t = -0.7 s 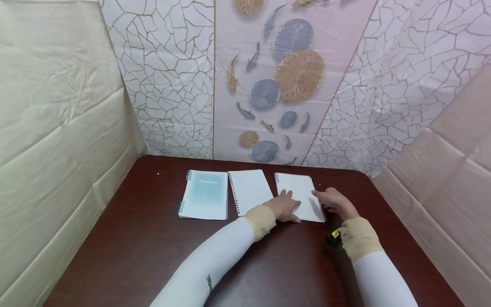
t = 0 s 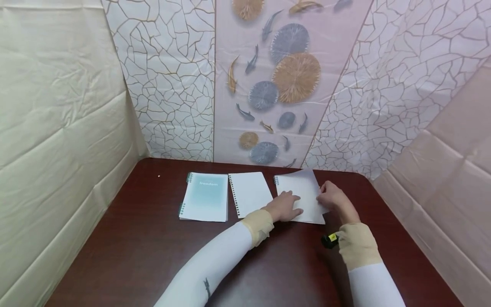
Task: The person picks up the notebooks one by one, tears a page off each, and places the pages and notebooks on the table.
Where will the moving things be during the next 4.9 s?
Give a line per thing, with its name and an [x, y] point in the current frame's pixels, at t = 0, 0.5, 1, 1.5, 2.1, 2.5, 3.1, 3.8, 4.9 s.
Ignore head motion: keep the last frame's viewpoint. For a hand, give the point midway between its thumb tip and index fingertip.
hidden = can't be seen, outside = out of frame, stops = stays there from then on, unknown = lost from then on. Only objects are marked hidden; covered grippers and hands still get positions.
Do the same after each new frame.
white spiral notebook with translucent cover: [299, 197] [300, 196] [298, 200] [295, 200] [289, 198] [288, 198] [287, 198] [287, 198] [292, 190]
left hand: [305, 203] [305, 176] [293, 162] [281, 159] [263, 168] [250, 172] [250, 179] [255, 191] [287, 186]
right hand: [325, 195] [314, 181] [296, 178] [290, 175] [296, 168] [297, 169] [301, 174] [303, 183] [302, 179]

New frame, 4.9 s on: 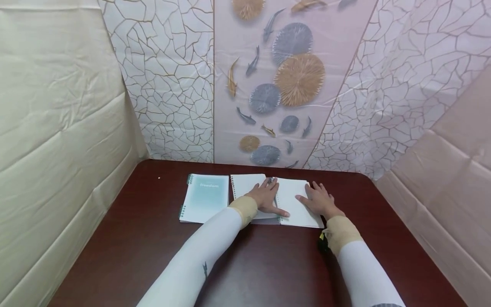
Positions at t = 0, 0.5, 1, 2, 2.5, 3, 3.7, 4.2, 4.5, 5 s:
white perforated notebook page: [299, 203] [297, 198] [297, 193] [298, 199] [300, 202] [304, 201] [320, 194] [334, 196] [341, 200] [347, 209]
right hand: [305, 189] [301, 182] [308, 178] [310, 187] [314, 188] [319, 185] [336, 179] [348, 181] [354, 188] [360, 196]

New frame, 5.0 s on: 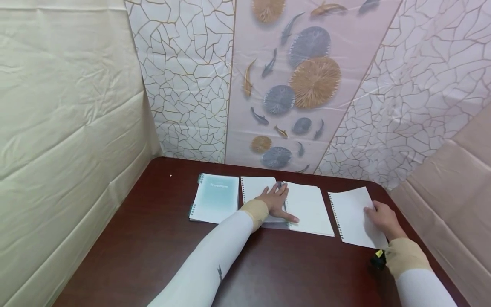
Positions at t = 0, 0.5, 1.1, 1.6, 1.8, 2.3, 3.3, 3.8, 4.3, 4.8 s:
left hand: [297, 203] [297, 202] [297, 203] [282, 186] [271, 183] [266, 182] [267, 182] [267, 181] [265, 180] [264, 171]
right hand: [373, 205] [372, 208] [357, 185] [316, 193] [312, 201] [312, 212] stops

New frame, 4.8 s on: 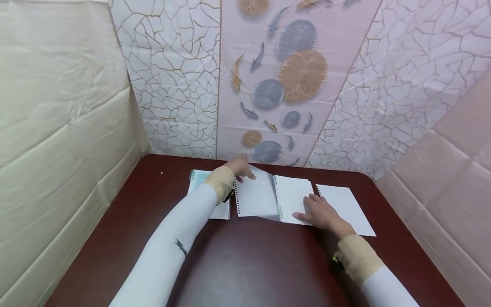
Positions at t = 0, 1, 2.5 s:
left hand: [255, 166] [286, 173] [319, 181]

